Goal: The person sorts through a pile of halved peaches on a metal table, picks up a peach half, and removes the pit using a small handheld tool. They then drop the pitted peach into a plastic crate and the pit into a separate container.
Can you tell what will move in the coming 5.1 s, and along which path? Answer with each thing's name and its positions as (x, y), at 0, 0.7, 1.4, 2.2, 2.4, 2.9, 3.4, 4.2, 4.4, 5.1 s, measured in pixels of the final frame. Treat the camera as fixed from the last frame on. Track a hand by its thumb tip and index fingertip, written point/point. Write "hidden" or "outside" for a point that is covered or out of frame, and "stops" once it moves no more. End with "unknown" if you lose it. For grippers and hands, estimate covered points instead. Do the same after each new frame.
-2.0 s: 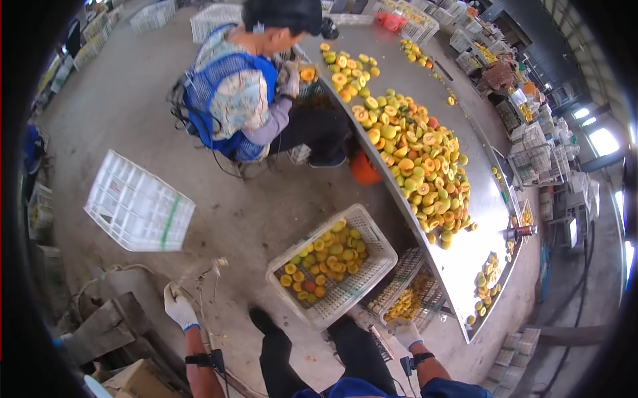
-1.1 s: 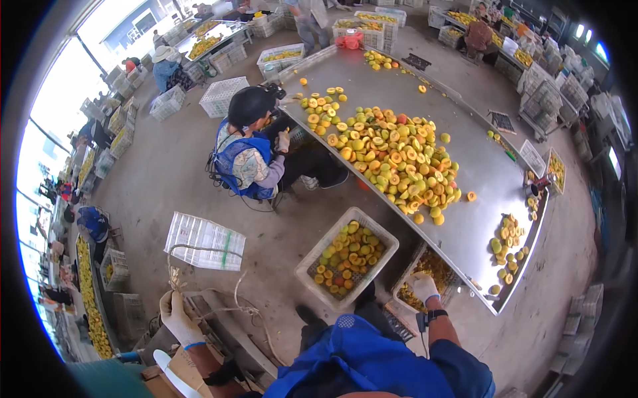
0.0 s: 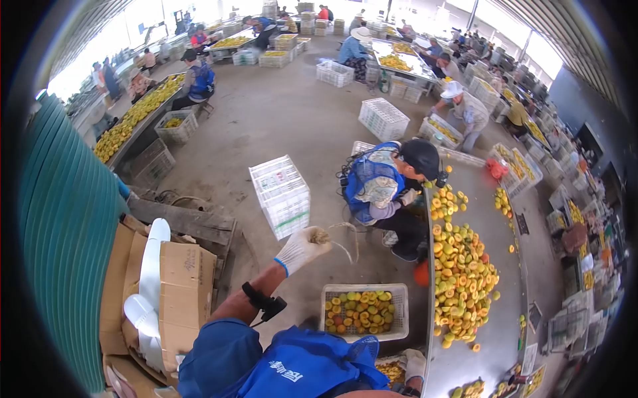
knotted rope loop: (339, 239) (263, 294) (272, 285) (295, 286) (306, 292) (302, 302) (293, 305) (328, 294) (341, 289) (348, 314)
left hand: (327, 244)/(325, 239) (267, 286)/(264, 288) (267, 265)/(266, 264) (285, 297)/(283, 296) (301, 305)/(300, 305) (301, 326)/(299, 327) (302, 350)/(300, 350) (364, 337)/(359, 335) (378, 334)/(372, 333) (396, 351)/(392, 349)
right hand: (408, 352)/(406, 353) (403, 388)/(401, 388) outside outside outside outside outside outside outside outside

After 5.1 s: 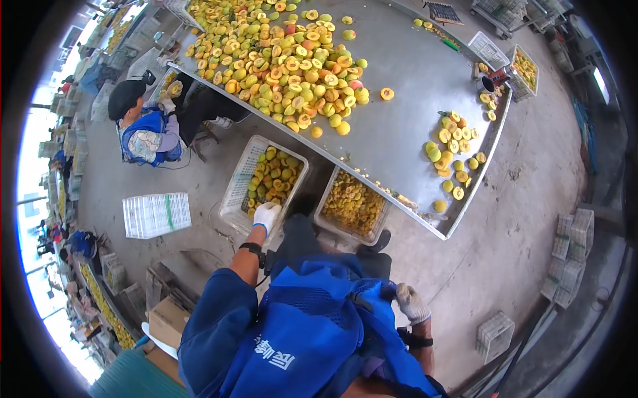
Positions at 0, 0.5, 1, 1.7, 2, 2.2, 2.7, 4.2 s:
knotted rope loop: (223, 225) (218, 251) (219, 232) (219, 232) (219, 232) (219, 232) (219, 232) hidden
small folding stool: (324, 260) (324, 260) (327, 262) (325, 260) (335, 218) hidden hidden hidden
small metal pitting tool: (405, 200) (405, 200) (405, 200) (405, 200) (405, 200) (397, 197) (417, 185) hidden
large bunch of peach halves: (314, 85) (314, 85) (314, 85) (314, 85) (314, 85) (314, 85) (314, 85) (302, 82)
left hand: (278, 205)/(278, 205) (269, 247)/(267, 247) (281, 226)/(273, 218) (268, 218)/(265, 218) (266, 219)/(264, 217) (267, 219)/(264, 216) (267, 218)/(265, 217) (283, 66)/(277, 54)
right hand: (399, 283)/(395, 286) (377, 240)/(373, 239) (312, 237)/(312, 231) (313, 240)/(309, 239) (341, 210)/(337, 207) (383, 194)/(381, 188) (411, 204)/(409, 200) (303, 61)/(307, 52)

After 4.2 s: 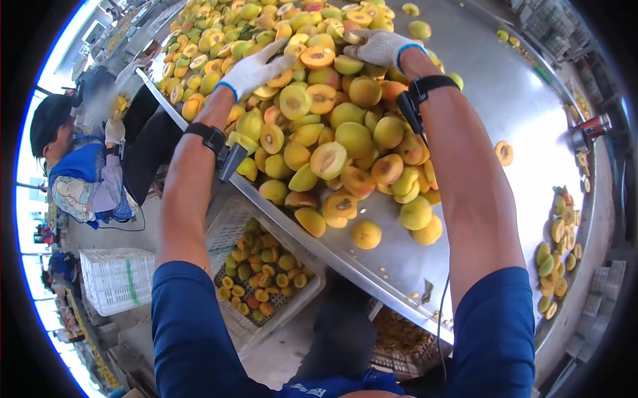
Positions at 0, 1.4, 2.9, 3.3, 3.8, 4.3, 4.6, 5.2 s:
small metal pitting tool: hidden (522, 258) (425, 374) (405, 345) (412, 344) (414, 349) (412, 351) (414, 357)
yellow-green peach half: hidden hidden outside (411, 379) (420, 382) (425, 391) stops
large bunch of peach halves: (334, 104) (474, 252) (477, 276) stops
left hand: (293, 61)/(282, 39) (454, 286)/(443, 257) (405, 396)/(427, 392) (401, 371)/(423, 371) (417, 372)/(430, 373) (435, 380)/(437, 385) (441, 385)/(435, 392) (437, 376)/(439, 396)
right hand: (344, 53)/(351, 39) (533, 306)/(541, 288) outside outside/(414, 390) (411, 396)/(429, 379) outside/(414, 386) outside/(402, 389) outside

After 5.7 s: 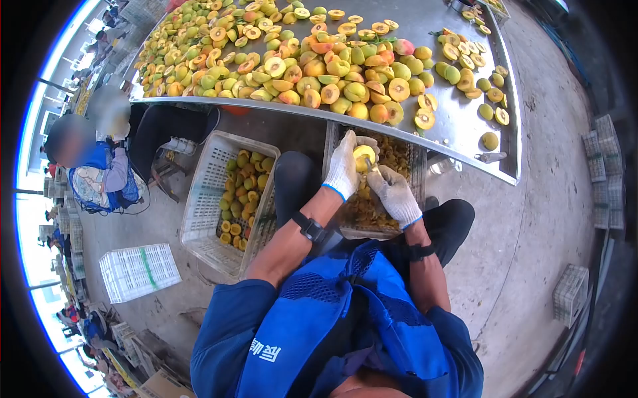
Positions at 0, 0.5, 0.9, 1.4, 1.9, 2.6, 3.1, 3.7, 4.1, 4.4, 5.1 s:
small metal pitting tool: (372, 167) (365, 175) (382, 179) (395, 161) (388, 159) (390, 162) (377, 159) (372, 156) (371, 161) (372, 165) (380, 168)
orange peach half: hidden hidden hidden hidden (285, 85) (301, 86) (355, 145) (367, 147) (367, 149) (369, 153) (314, 135)
left hand: (348, 131)/(371, 143) (355, 135)/(373, 154) (360, 125)/(372, 143) (240, 139)/(229, 142) (290, 84)/(274, 83) (303, 83)/(307, 73) (338, 126)/(361, 121) (346, 120)/(369, 131) (351, 120)/(375, 138) (354, 120)/(376, 145) (294, 102)/(320, 119)
right hand: (371, 172)/(368, 178) (363, 182)/(367, 181) (379, 180)/(382, 190) (391, 167)/(390, 173) (384, 167)/(385, 171) (385, 169)/(384, 171) (374, 163)/(377, 165) (371, 158)/(379, 142) (368, 163)/(368, 154) (366, 166)/(362, 180) (385, 167)/(385, 190)

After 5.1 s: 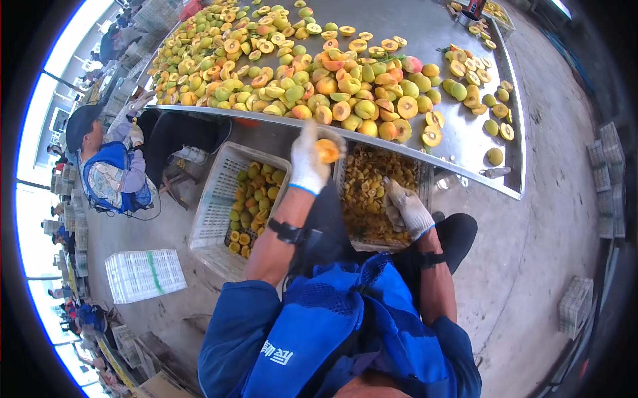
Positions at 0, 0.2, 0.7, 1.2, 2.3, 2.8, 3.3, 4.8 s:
small metal pitting tool: (388, 184) (388, 184) (385, 186) (389, 184) (387, 176) (387, 183) (385, 191) (476, 131)
yellow peach half: hidden hidden (298, 100) (308, 105) (380, 166) (387, 171) (394, 182) hidden
left hand: (307, 119)/(332, 137) (248, 142)/(249, 151) (316, 115)/(303, 102) (313, 104)/(299, 100) (357, 144)/(383, 154) (375, 145)/(392, 159) (398, 150)/(404, 182) (245, 145)/(239, 143)
right hand: (392, 183)/(392, 205) (390, 186)/(392, 204) (385, 188)/(387, 203) (388, 187)/(388, 200) (386, 184)/(387, 180) (385, 187)/(383, 189) (386, 194)/(381, 212) (472, 145)/(472, 137)

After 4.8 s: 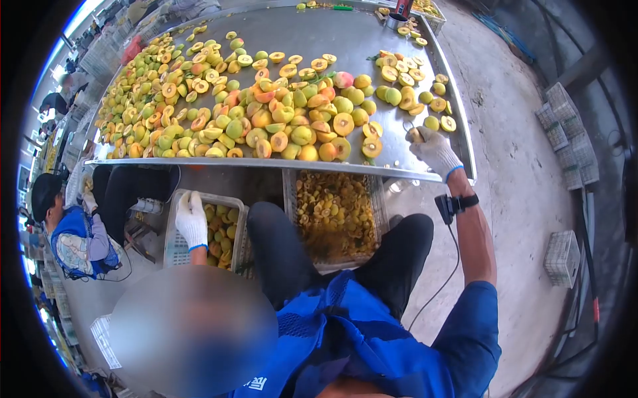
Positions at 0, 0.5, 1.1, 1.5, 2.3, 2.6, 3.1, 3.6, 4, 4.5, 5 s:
small metal pitting tool: (415, 133) (401, 52) (377, 65) (361, 111) (353, 94) hidden hidden hidden (340, 186) (319, 189) (315, 189)
pink-red peach half: (343, 81) (343, 81) (343, 81) (343, 81) (343, 81) (336, 76) (355, 78) (337, 147) (301, 172) (306, 179) (311, 178)
small bunch of peach halves: (401, 79) (393, 72) (383, 87) (373, 137) (366, 145) stops
left hand: (194, 194)/(188, 192) (239, 127)/(228, 112) (235, 125)/(220, 111) (245, 132)/(230, 120) (272, 126)/(256, 114) (286, 134)/(278, 114) (282, 131)/(280, 111) (313, 153)/(318, 133) (263, 173)/(280, 158) (276, 170)/(295, 160) (286, 167)/(299, 161)
right hand: (413, 148)/(412, 140) (405, 56)/(402, 50) (385, 68)/(375, 61) (378, 119)/(358, 106) (345, 101)/(349, 98) (337, 74)/(340, 68) (369, 67)/(360, 80) (373, 143)/(336, 148) (319, 196)/(332, 182) (317, 205)/(327, 201) (312, 204)/(318, 197)

